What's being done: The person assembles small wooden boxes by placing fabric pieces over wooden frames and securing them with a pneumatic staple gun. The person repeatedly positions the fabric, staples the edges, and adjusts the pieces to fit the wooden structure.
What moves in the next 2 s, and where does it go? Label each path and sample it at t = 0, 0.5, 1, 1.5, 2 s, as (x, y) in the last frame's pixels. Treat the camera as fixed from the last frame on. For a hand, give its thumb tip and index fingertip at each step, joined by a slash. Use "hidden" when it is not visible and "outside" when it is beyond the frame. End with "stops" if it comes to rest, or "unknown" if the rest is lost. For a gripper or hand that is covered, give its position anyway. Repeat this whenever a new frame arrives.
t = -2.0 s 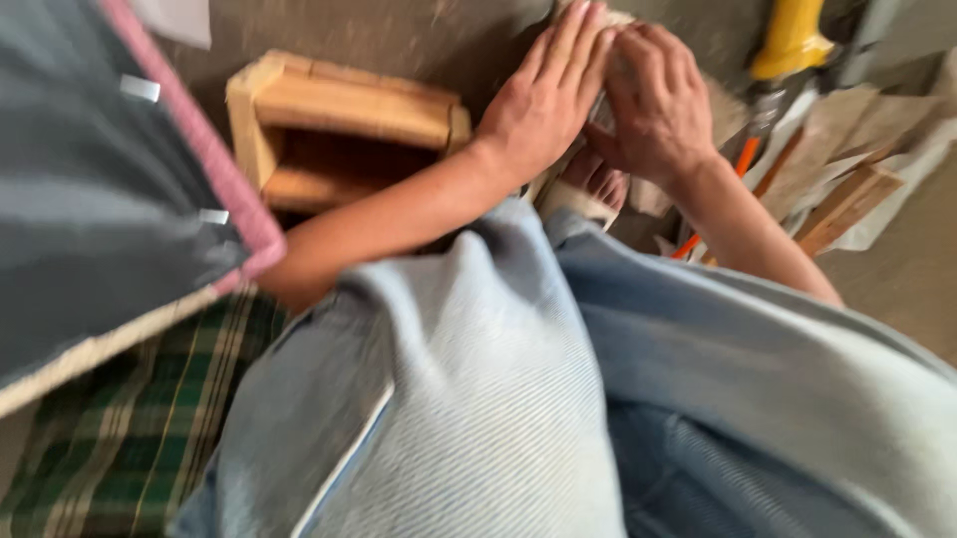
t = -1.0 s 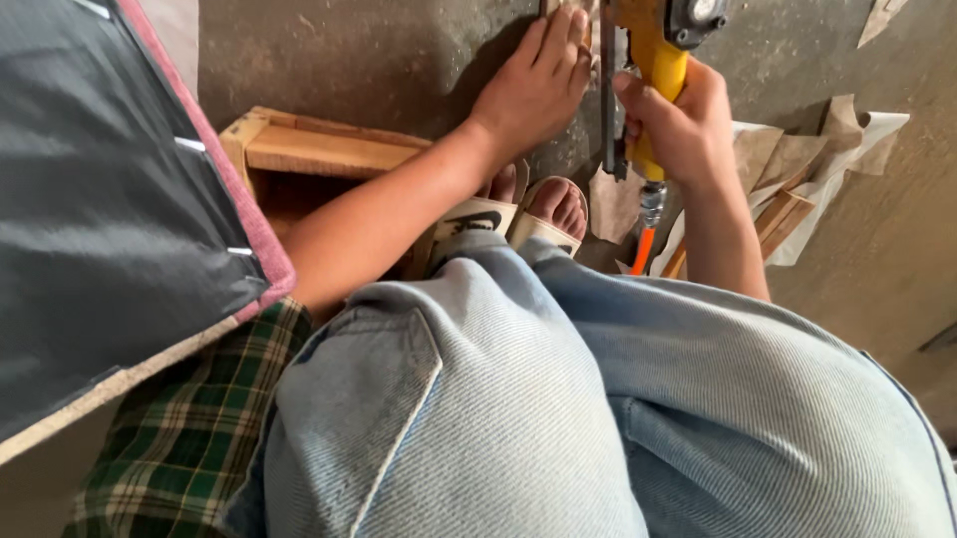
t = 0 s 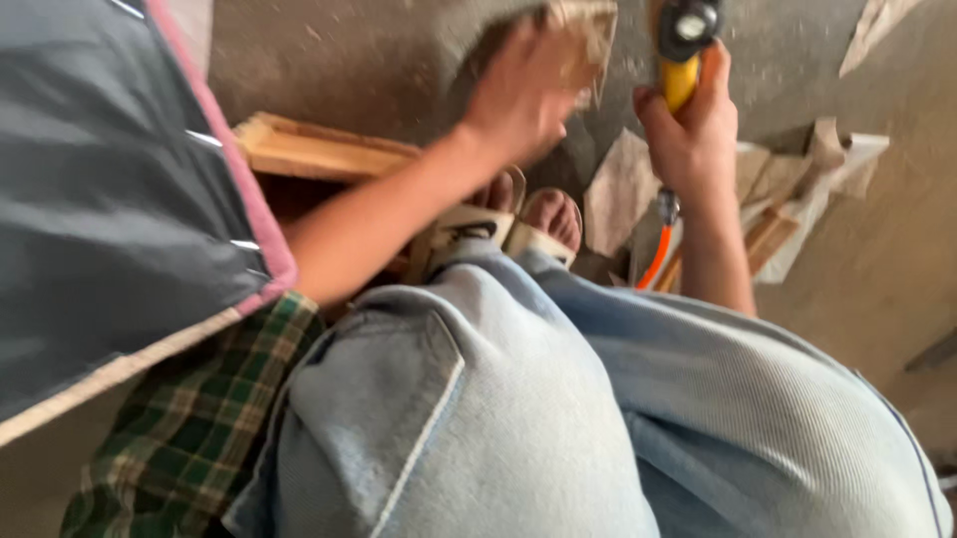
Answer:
yellow pneumatic staple gun: (682, 63) (718, 81) stops
fabric-wrapped wooden block: (580, 45) outside outside outside hidden
light brown wooden slat: (766, 242) (766, 242) (715, 221) (820, 190) (616, 6)
beige fabric piece with white backing: hidden (807, 224) (755, 201) (786, 161) (475, 4)
left hand: (568, 117)/(590, 69) (550, 25)/outside (517, 112)/(522, 74) (567, 87)/(566, 81) outside
right hand: (645, 93)/(685, 45) (698, 235)/(715, 232) (692, 227)/(728, 225) (804, 193)/(833, 159) (603, 73)/outside

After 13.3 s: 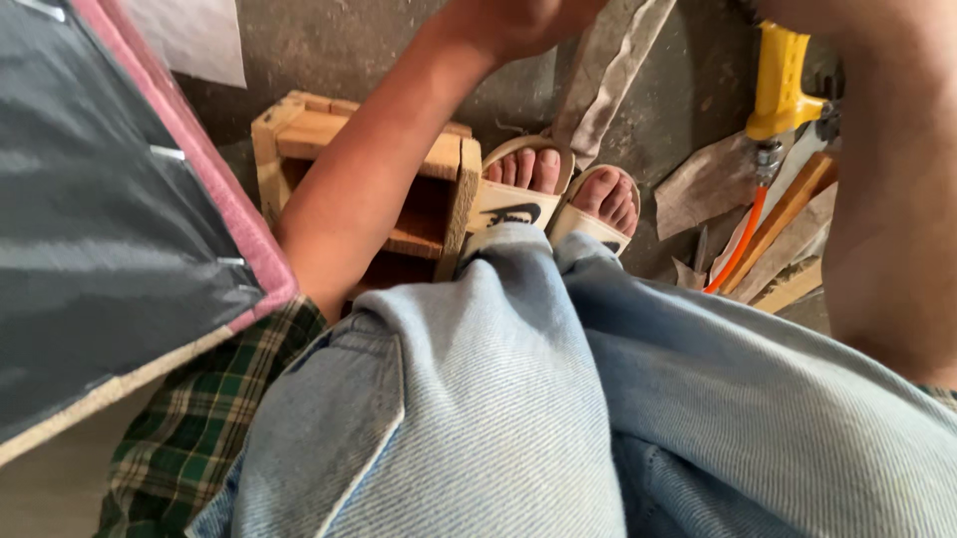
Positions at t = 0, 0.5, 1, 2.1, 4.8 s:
yellow pneumatic staple gun: (782, 67) (782, 67) (769, 27) outside outside
light brown wooden slat: hidden hidden (581, 85) (603, 67) (595, 63)
beige fabric piece with white backing: hidden hidden (592, 85) (615, 71) (608, 62)

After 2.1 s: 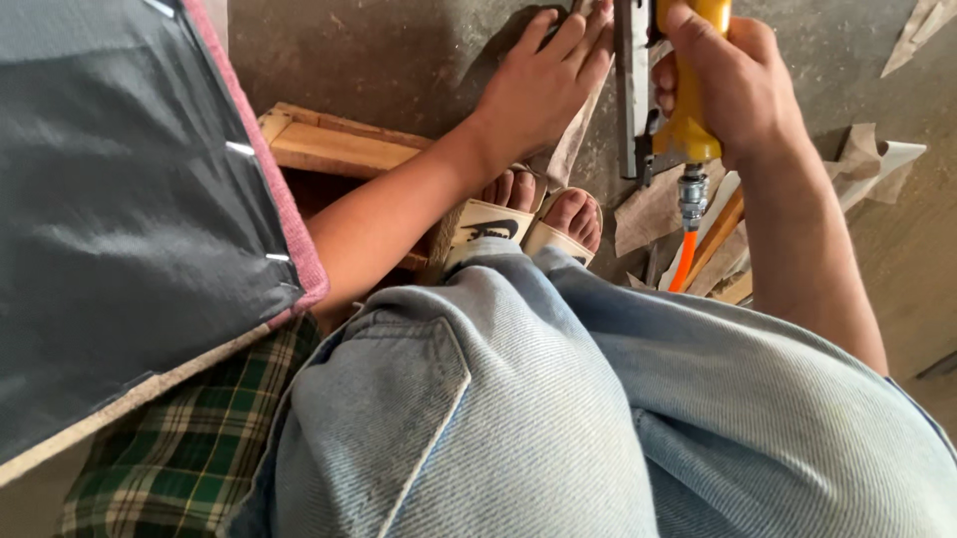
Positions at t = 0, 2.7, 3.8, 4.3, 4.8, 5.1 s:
yellow pneumatic staple gun: (688, 45) (717, 52) (683, 52) (675, 66) (621, 59) (621, 59)
light brown wooden slat: (571, 97) (564, 93) (579, 86) (592, 5) hidden hidden
beige fabric piece with white backing: (582, 102) (576, 93) (590, 85) outside hidden hidden
left hand: (575, 79)/(602, 27) (584, 99)/(612, 2) (569, 104)/(599, 27) (552, 81)/(597, 22) outside (510, 26)/outside
right hand: (679, 13)/(661, 44) (668, 79)/(684, 57) (670, 74)/(665, 72) (643, 137)/(694, 89) (708, 241)/(730, 244) (698, 232)/(726, 240)

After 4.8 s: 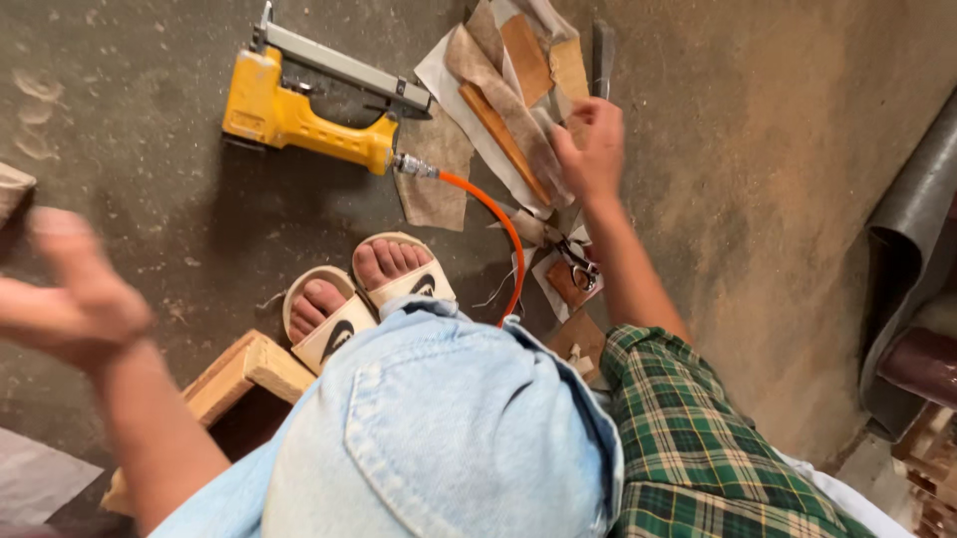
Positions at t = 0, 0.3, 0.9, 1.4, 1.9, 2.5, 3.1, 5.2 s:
orange-brown wooden slat: (502, 139) (502, 139) (505, 131) (186, 283) (223, 175) (248, 103) (271, 98) (283, 130)
long beige fabric piece with white backing: (487, 90) (487, 90) (473, 76) (272, 150) (282, 133) (293, 116) (281, 158) (321, 155)
left hand: (62, 233)/(19, 219) (171, 232)/(133, 216) (258, 201)/(207, 161) (400, 205)/(371, 158) (287, 212)/(271, 213) (222, 217)/(207, 218) (180, 207)/(171, 217) unknown
right hand: (553, 126)/(574, 108) (556, 115)/(585, 94) (528, 164)/(541, 127) (347, 244)/(258, 171) unknown

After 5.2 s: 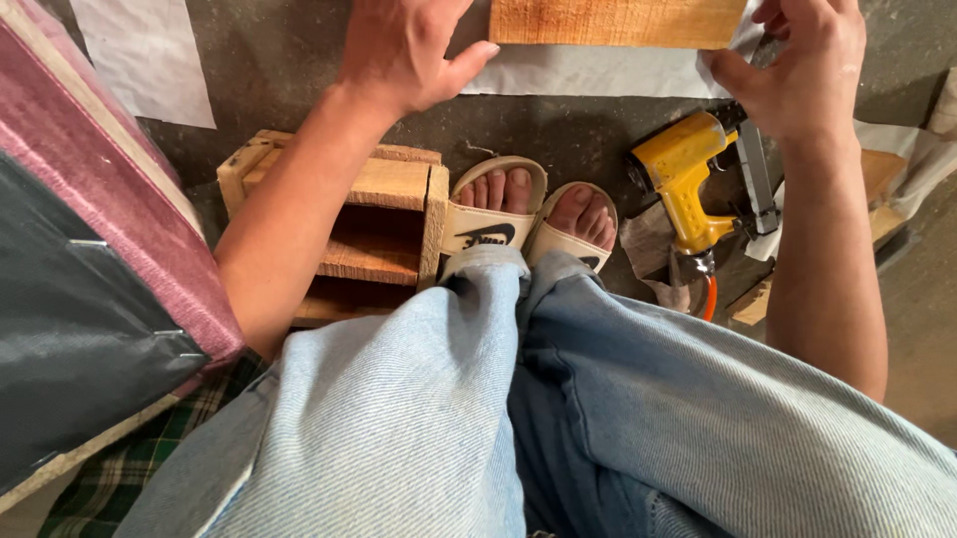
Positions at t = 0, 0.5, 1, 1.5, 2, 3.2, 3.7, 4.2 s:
yellow pneumatic staple gun: (691, 176) (691, 176) (691, 176) (717, 165) (761, 78) (674, 107) (788, 96) (864, 126)
orange-brown wooden slat: (613, 19) (613, 19) (648, 17) (658, 43) (646, 61) (568, 56) (614, 46) (657, 36)
long beige fabric piece with white backing: (598, 66) (637, 57) (634, 49) (633, 28) (626, 40) (589, 34) (621, 40) (648, 45)

